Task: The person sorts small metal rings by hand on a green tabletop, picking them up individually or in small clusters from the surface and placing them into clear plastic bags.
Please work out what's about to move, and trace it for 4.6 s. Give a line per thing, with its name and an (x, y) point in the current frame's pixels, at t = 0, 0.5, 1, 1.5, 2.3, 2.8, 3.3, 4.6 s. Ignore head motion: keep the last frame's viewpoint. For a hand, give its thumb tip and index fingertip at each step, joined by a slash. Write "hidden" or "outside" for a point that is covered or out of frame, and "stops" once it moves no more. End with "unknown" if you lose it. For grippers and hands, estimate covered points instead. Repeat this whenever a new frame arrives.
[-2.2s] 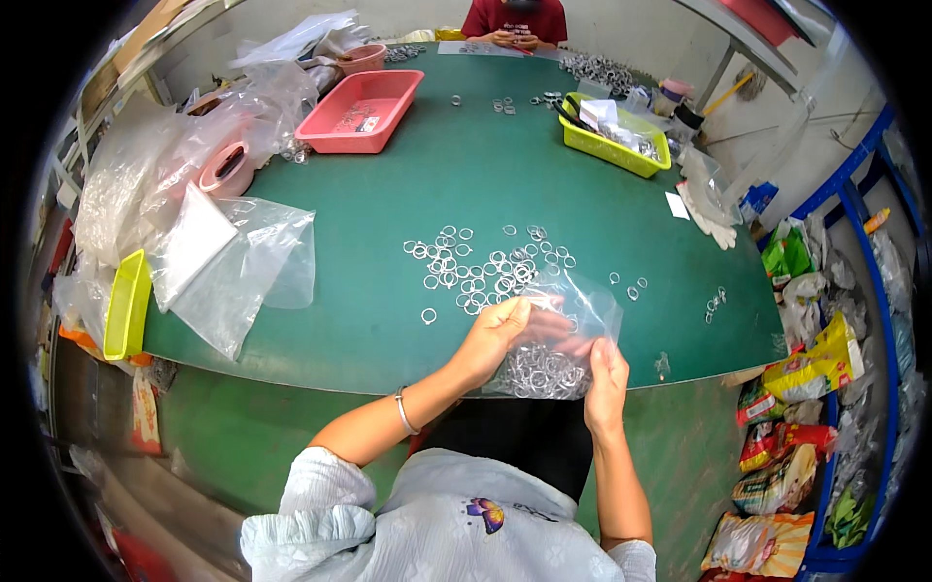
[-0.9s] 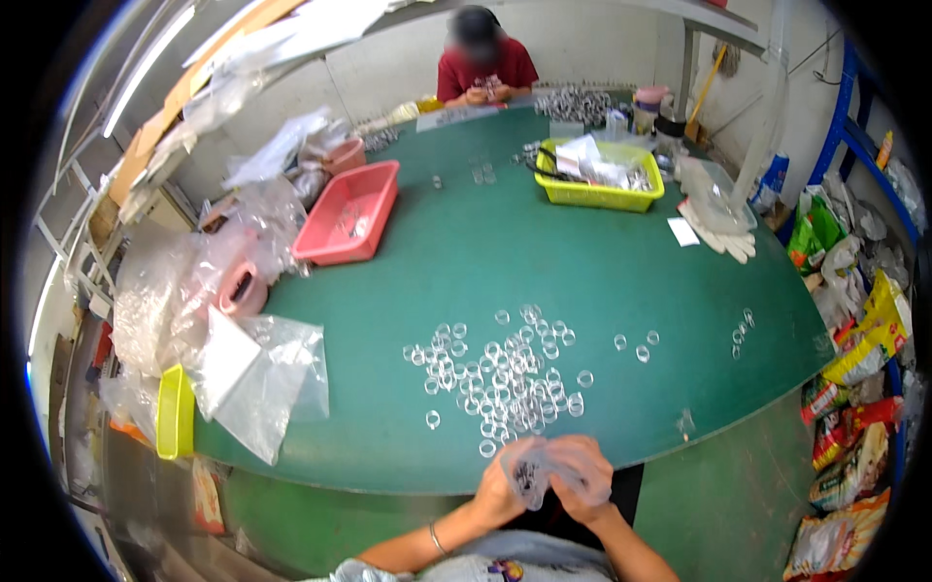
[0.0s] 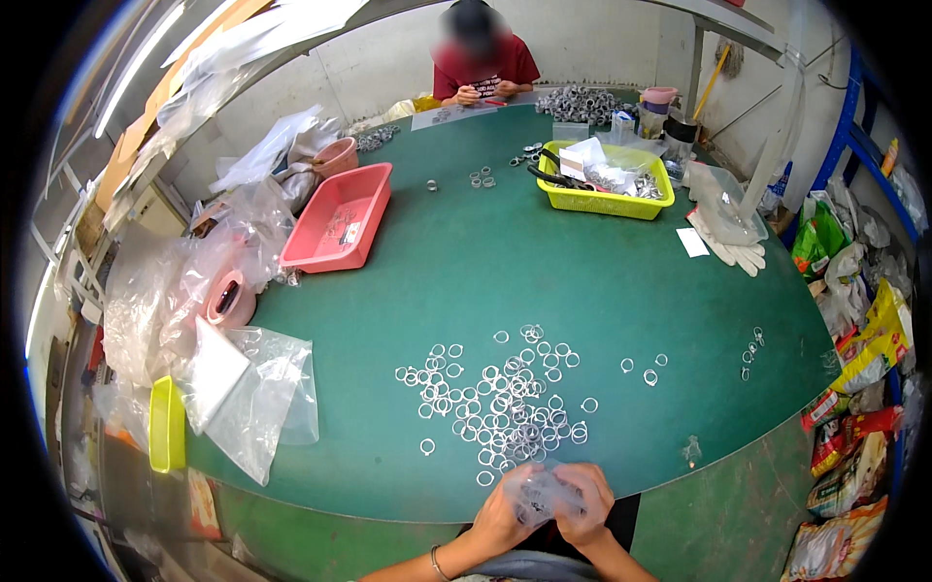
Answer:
left hand: (550, 516)/(536, 469) (550, 518)/(534, 462) (549, 511)/(527, 458) (550, 513)/(526, 458) (548, 530)/(510, 458) (549, 517)/(534, 456) (545, 516)/(537, 466) (544, 511)/(509, 463)
right hand: (547, 496)/(563, 476) (536, 523)/(553, 472) (538, 521)/(552, 469) (540, 521)/(550, 467) (550, 526)/(575, 456) (548, 524)/(557, 468) (543, 517)/(552, 472) (539, 518)/(560, 462)

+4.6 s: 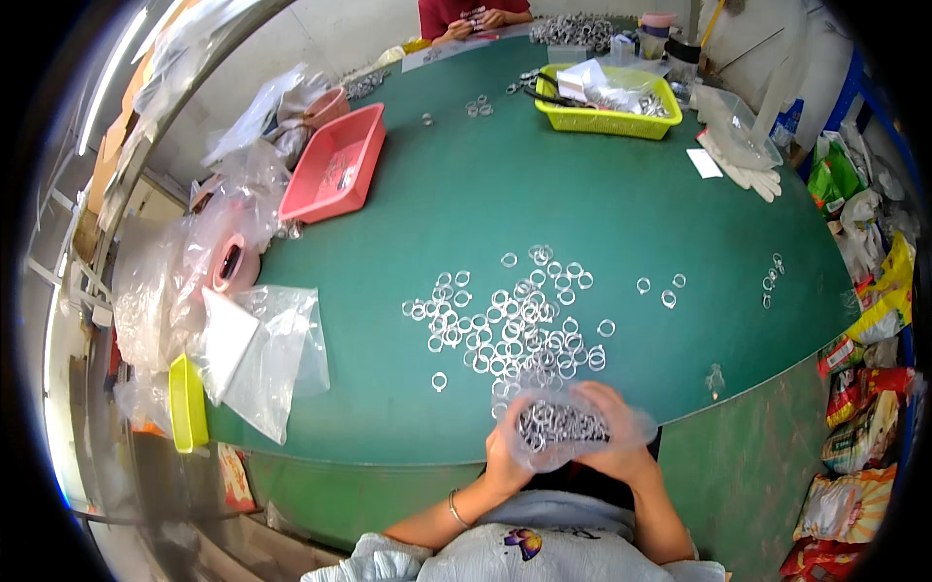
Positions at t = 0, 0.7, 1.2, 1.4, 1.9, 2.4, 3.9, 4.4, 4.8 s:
clear plastic bag of metal rings: (565, 425) (571, 384) (573, 402) (573, 397) (574, 402) (579, 387) (582, 397) (589, 408) (593, 414)
small silver ring: hidden hidden hidden hidden hidden hidden (566, 372) (595, 395) (596, 403)
left hand: (564, 447)/(525, 394) (548, 431)/(539, 384) (539, 428)/(556, 394) (536, 405)/(559, 393) (512, 415)/(541, 393) (512, 405)/(489, 358) (566, 370)/(578, 362) (571, 400)/(583, 393) (572, 412)/(583, 405)
right hand: (558, 453)/(579, 392) (573, 443)/(595, 389) (602, 438)/(606, 402) (607, 429)/(609, 399) (605, 445)/(614, 405) (603, 427)/(615, 401) (606, 405)/(613, 377) (614, 422)/(617, 388) (594, 449)/(623, 387)

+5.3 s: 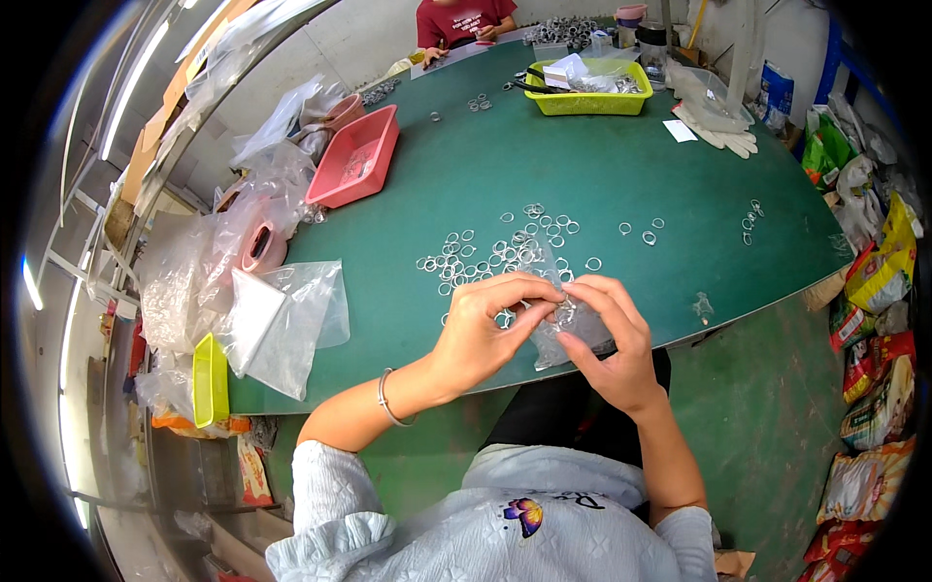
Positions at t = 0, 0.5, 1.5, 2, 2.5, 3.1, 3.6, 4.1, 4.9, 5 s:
clear plastic bag of metal rings: (565, 320) (565, 321) (562, 322) (561, 313) (563, 311) (574, 307) (691, 272) (709, 221) (614, 104) (609, 103)
small silver ring: (564, 310) (566, 305) (560, 292) (588, 291) hidden hidden hidden hidden hidden hidden
left hand: (547, 306)/(558, 296) (549, 303)/(553, 291) (536, 302)/(542, 283) (549, 340)/(551, 327) (543, 351)/(555, 346) (569, 344)/(574, 335) (511, 334)/(506, 300) (478, 354)/(464, 319) (443, 361)/(416, 335) (442, 363)/(420, 335)
right hand: (563, 337)/(572, 286) (556, 322)/(565, 289) (568, 312)/(572, 281) (600, 290)/(574, 287) (562, 312)/(557, 282) (582, 336)/(587, 269) (728, 280)/(711, 275) (759, 216)/(740, 210) (644, 81)/(634, 80) (638, 90)/(636, 86)

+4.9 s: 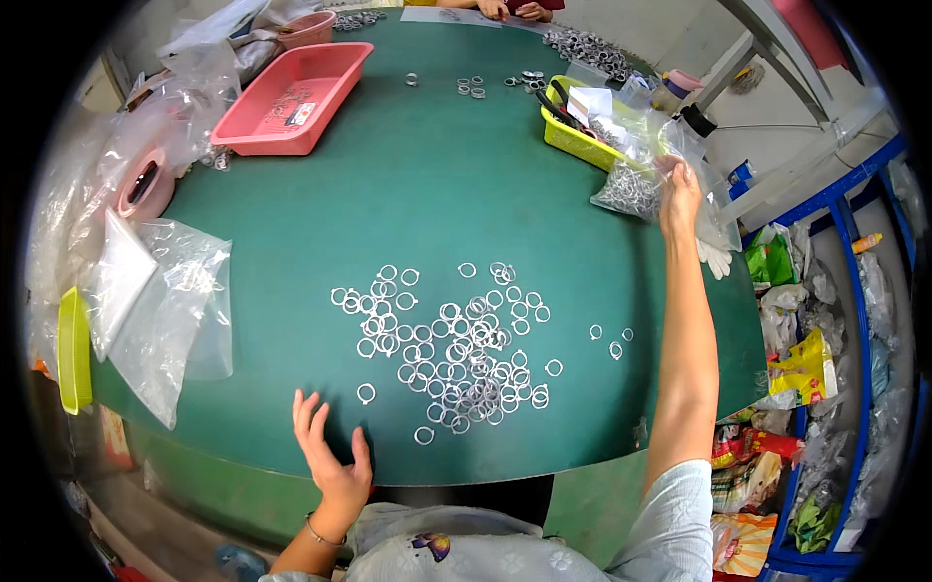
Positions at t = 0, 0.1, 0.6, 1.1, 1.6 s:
small silver ring: (628, 335) (628, 335) (629, 333) (626, 355) (544, 456)
left hand: (352, 432)/(325, 404) (351, 434)/(332, 405) (356, 430)/(350, 410) (498, 477)/(502, 432) (527, 445)/(547, 437)
right hand: (675, 167)/(665, 159) (663, 171)/(660, 163) (632, 350)/(635, 327) (623, 368)/(628, 355) (566, 442)/(564, 433)

